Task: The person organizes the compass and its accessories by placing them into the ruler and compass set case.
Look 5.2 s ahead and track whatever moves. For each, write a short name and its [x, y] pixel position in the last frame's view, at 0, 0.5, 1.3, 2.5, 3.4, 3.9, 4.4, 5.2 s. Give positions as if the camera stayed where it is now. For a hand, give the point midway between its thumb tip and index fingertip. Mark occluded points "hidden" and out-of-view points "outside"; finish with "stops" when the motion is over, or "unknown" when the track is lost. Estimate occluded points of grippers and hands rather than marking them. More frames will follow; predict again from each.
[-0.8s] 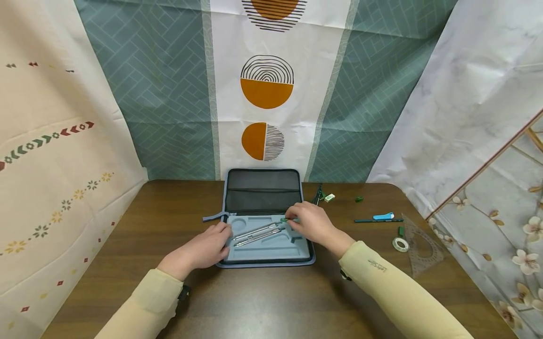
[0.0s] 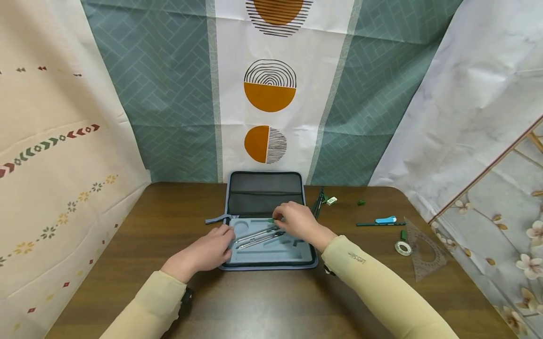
small green lead case: [271, 221] [260, 221] [254, 222] stops
right hand: [272, 223] [260, 222] [255, 223] [253, 222] [257, 220] [268, 214] [295, 214] [340, 220]

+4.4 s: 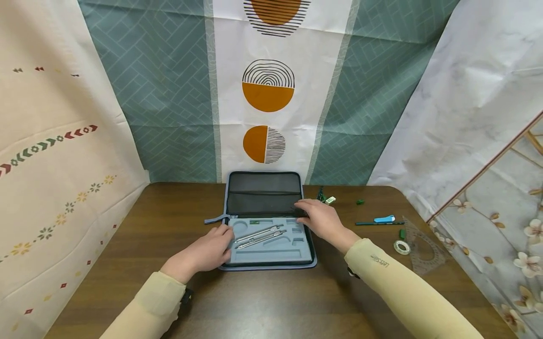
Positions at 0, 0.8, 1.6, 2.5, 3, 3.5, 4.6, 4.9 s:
green pencil: [379, 223] [379, 223] [375, 223] [377, 225] [379, 226] [375, 225] [347, 221] [336, 224]
right hand: [294, 214] [339, 219] [371, 226] [379, 229] [384, 227] [379, 226] [349, 224] [337, 226]

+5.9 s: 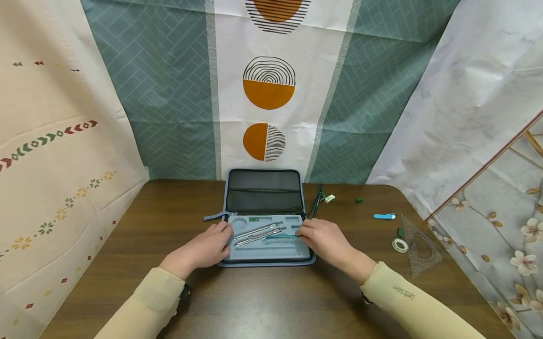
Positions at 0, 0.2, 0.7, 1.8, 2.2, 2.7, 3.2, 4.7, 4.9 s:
green pencil: [293, 236] [286, 240] [275, 248] [264, 254] stops
right hand: [296, 239] [288, 242] [275, 249] [265, 255] [265, 257] [265, 257] [267, 252] [311, 213] [313, 214]

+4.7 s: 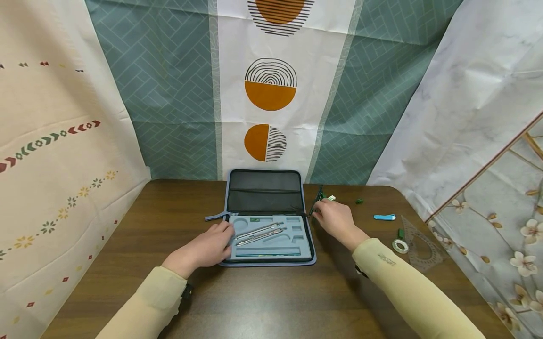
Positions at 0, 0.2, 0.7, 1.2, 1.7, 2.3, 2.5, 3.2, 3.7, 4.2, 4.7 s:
green pencil: [319, 199] [319, 199] [320, 198] [321, 199] [321, 201] [328, 209] [330, 213] [330, 214] [331, 214] [338, 219] [334, 222]
right hand: [312, 214] [314, 214] [315, 213] [315, 212] [320, 216] [333, 225] [336, 227] [333, 221] [335, 222] [343, 225] [339, 228]

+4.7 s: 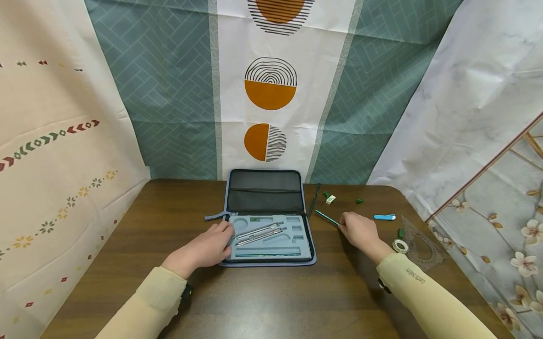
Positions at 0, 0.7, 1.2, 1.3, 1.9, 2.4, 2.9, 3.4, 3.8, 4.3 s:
green pencil: [334, 222] [315, 226] [297, 230] [293, 231] [274, 239] [267, 248] [267, 251] stops
right hand: [339, 228] [319, 230] [300, 234] [297, 235] [277, 242] [269, 249] [268, 251] stops

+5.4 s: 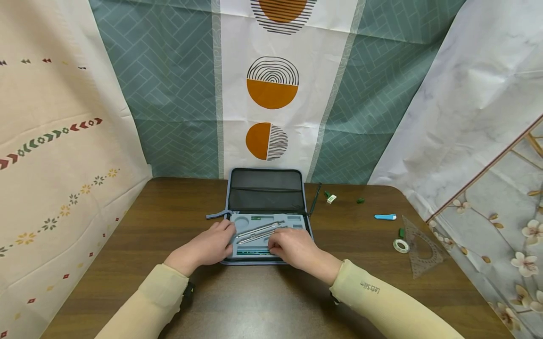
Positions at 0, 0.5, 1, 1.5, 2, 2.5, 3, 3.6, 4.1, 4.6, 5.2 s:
green pencil: [315, 200] [315, 200] [315, 200] [315, 200] [315, 200] [315, 200] [317, 197] [320, 202] [322, 208] [326, 212] [330, 213]
right hand: [267, 251] [273, 241] [284, 228] [299, 219] [313, 210] [312, 206] [309, 209] [315, 214] [323, 224] [328, 223] [335, 219]

